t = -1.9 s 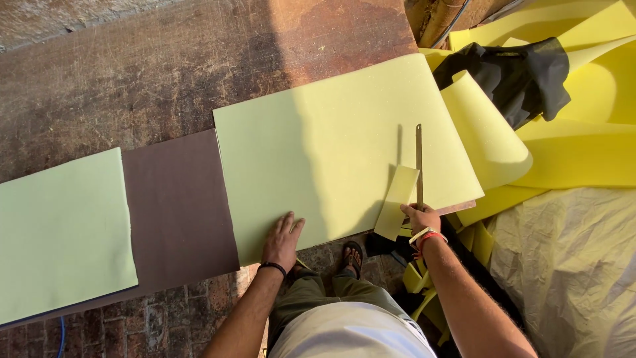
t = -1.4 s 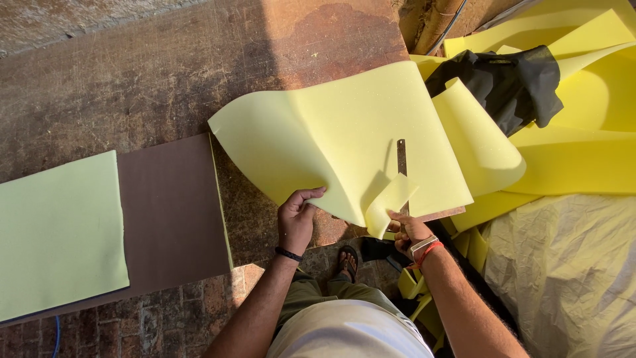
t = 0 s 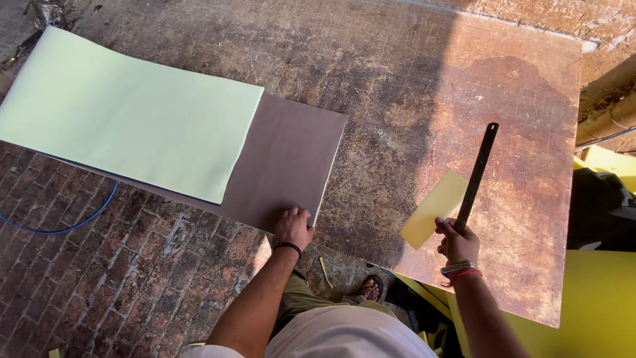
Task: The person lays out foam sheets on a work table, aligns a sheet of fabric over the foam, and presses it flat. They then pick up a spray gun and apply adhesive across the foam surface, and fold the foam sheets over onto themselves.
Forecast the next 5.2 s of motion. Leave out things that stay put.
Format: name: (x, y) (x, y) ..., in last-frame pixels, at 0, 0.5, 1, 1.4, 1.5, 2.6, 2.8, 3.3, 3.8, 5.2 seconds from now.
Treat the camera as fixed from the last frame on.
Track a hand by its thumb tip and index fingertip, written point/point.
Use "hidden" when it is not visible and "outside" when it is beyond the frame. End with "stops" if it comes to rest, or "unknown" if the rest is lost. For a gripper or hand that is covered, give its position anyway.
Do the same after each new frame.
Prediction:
small yellow foam strip: (434, 210) (369, 220) (332, 214) (325, 205) (323, 198) (309, 195) (290, 185) (221, 169) (139, 220) hidden
flat metal blade: (477, 176) (406, 179) (356, 172) (345, 162) (342, 156) (343, 159) (317, 145) (212, 114) (200, 125) (125, 112)
brown fabric with navy backing: (284, 165) (282, 160) (256, 163) (243, 164) (244, 166) (247, 165) (248, 166) (228, 144) stops
left hand: (313, 229)/(305, 215) (275, 197)/(273, 199) (224, 203)/(227, 207) (195, 193)/(195, 196) (197, 197)/(195, 200) (247, 165)/(242, 166) (248, 164)/(244, 166) (214, 169)/(216, 166) (113, 229)/(119, 220) (108, 125)/(114, 122)
right hand: (439, 220)/(442, 224) (381, 225)/(383, 228) (341, 218)/(345, 222) (333, 208)/(337, 208) (332, 203)/(335, 202) (318, 200)/(324, 200) (301, 187)/(305, 188) (233, 165)/(235, 165) (231, 161)/(244, 153) (144, 103)/(153, 102)

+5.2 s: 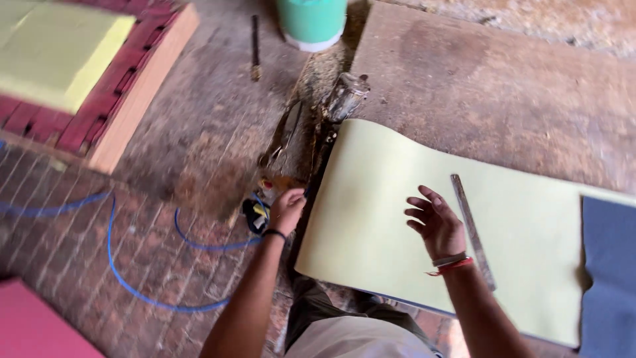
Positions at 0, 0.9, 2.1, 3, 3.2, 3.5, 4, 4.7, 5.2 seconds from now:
metal adhesive spray gun: (338, 107) (323, 114) outside outside outside outside outside outside outside
blue air hose: (149, 300) (277, 277) outside (500, 353) (510, 343) (524, 337) (523, 351) (553, 356) (545, 339)
left hand: (304, 197)/(302, 189) (314, 196)/(315, 183) outside outside outside outside outside outside outside
right hand: (437, 200)/(420, 190) (403, 273)/(399, 263) outside outside outside outside outside outside outside

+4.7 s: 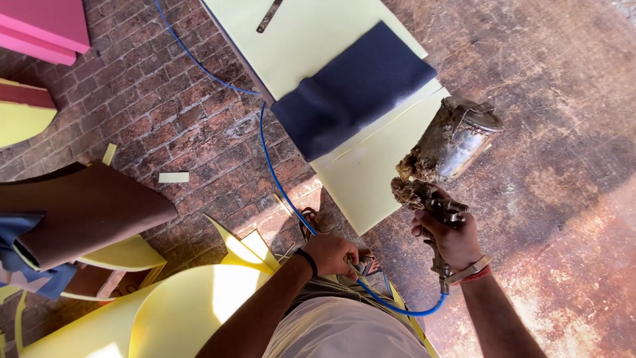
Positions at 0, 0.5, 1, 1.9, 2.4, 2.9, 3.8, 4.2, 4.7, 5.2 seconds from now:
metal adhesive spray gun: (437, 169) (497, 153) (545, 156) (542, 164) (564, 216) (444, 210) (396, 147) outside outside outside
blue air hose: (363, 285) (372, 273) (372, 261) (359, 263) (368, 282) (336, 293) (270, 215) (219, 126) (188, 55) (166, 3)
left hand: (353, 279)/(350, 260) (361, 267)/(355, 251) (363, 259)/(355, 243) (350, 262)/(344, 253) (360, 278)/(355, 266) (328, 288)/(328, 271) (271, 212)/(272, 197) (218, 126)/(216, 119) (190, 39)/(187, 43) (212, 16)/(217, 17)
right hand: (422, 210)/(431, 183) (459, 195)/(478, 173) (482, 189)/(492, 180) (485, 196)/(508, 182) (495, 240)/(521, 223) (415, 250)/(436, 229) (393, 183)/(415, 174) (329, 60)/(357, 49) outside outside

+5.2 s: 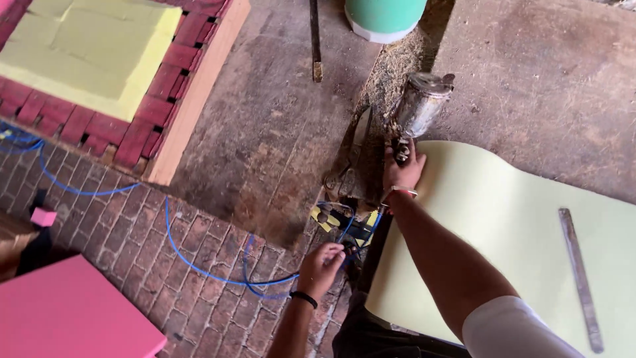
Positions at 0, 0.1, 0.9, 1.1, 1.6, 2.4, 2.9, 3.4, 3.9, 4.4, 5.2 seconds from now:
metal adhesive spray gun: (417, 117) (419, 118) (418, 137) stops
blue air hose: (288, 278) (263, 309) stops
left hand: (341, 254)/(338, 247) (344, 255)/(342, 249) (387, 234)/(387, 230) (475, 282)/(474, 276) outside/(608, 354) (619, 346)/(607, 318) outside/(592, 334) outside/(588, 333) outside outside (586, 303)/(559, 271)
right hand: (386, 145)/(410, 134) (389, 151)/(415, 139) (452, 273)/(457, 261) outside outside outside outside outside outside outside outside

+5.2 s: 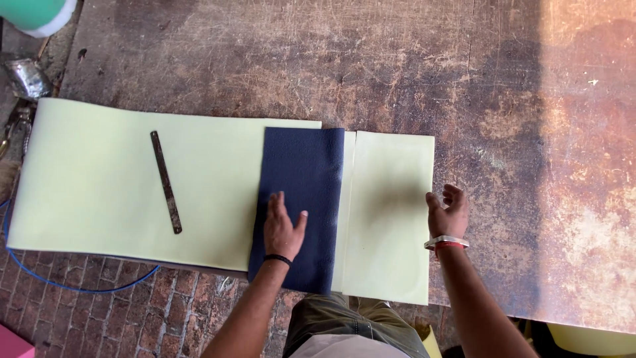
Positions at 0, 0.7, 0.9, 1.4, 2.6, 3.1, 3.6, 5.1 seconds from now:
brown fabric with navy backing: (299, 207) (311, 198) (315, 196) (340, 202) (367, 223) (367, 232) (368, 231) (369, 202)
left hand: (304, 213)/(277, 192) (324, 247)/(306, 222) (325, 265)/(328, 243) (376, 276)/(373, 253) (356, 229)/(349, 192) (399, 227)/(407, 181) (410, 231)/(408, 176) (368, 311)/(371, 269)
right hand: (427, 196)/(443, 188) (317, 278)/(333, 230) (346, 266)/(351, 239) (405, 282)/(427, 271) (349, 270)/(358, 242) (321, 213)/(334, 186) (334, 189)/(350, 161) (386, 279)/(419, 263)

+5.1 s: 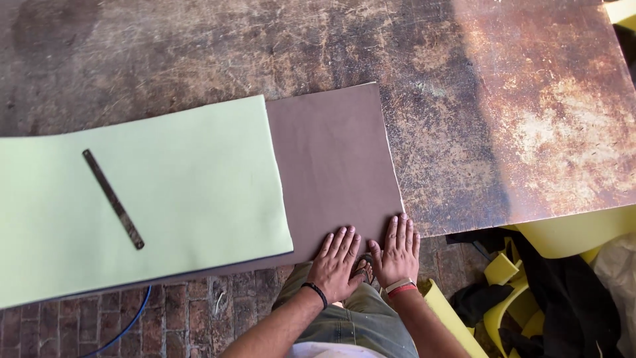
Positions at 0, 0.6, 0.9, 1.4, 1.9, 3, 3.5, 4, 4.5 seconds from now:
brown fabric with navy backing: (336, 171) (341, 154) (348, 149) (394, 142) (346, 157) (257, 249) (252, 253) (272, 250) (203, 239)
long folded pale yellow foam sheet: (134, 199) (120, 197) (111, 201) (123, 209) (133, 203) (133, 203) (128, 205) (159, 170) (158, 128)
rectangular pale yellow foam panel: hidden hidden hidden hidden (379, 126) (302, 168) (310, 172) (364, 189) (308, 231)
left hand: (363, 276)/(355, 234) (235, 225)/(243, 225) (223, 202)/(236, 207) (265, 231)/(277, 237) (282, 253)/(287, 250) (272, 225)/(268, 223) (186, 245)/(178, 252) (219, 213)/(197, 213) (168, 188)/(149, 183)
right hand: (372, 240)/(398, 215) (371, 216)/(368, 216) (371, 191)/(363, 190) (423, 192)/(424, 189) (359, 206)/(360, 199) (338, 207)/(351, 194) (337, 168)/(344, 164) (390, 199)/(395, 194) (324, 252)/(328, 253)

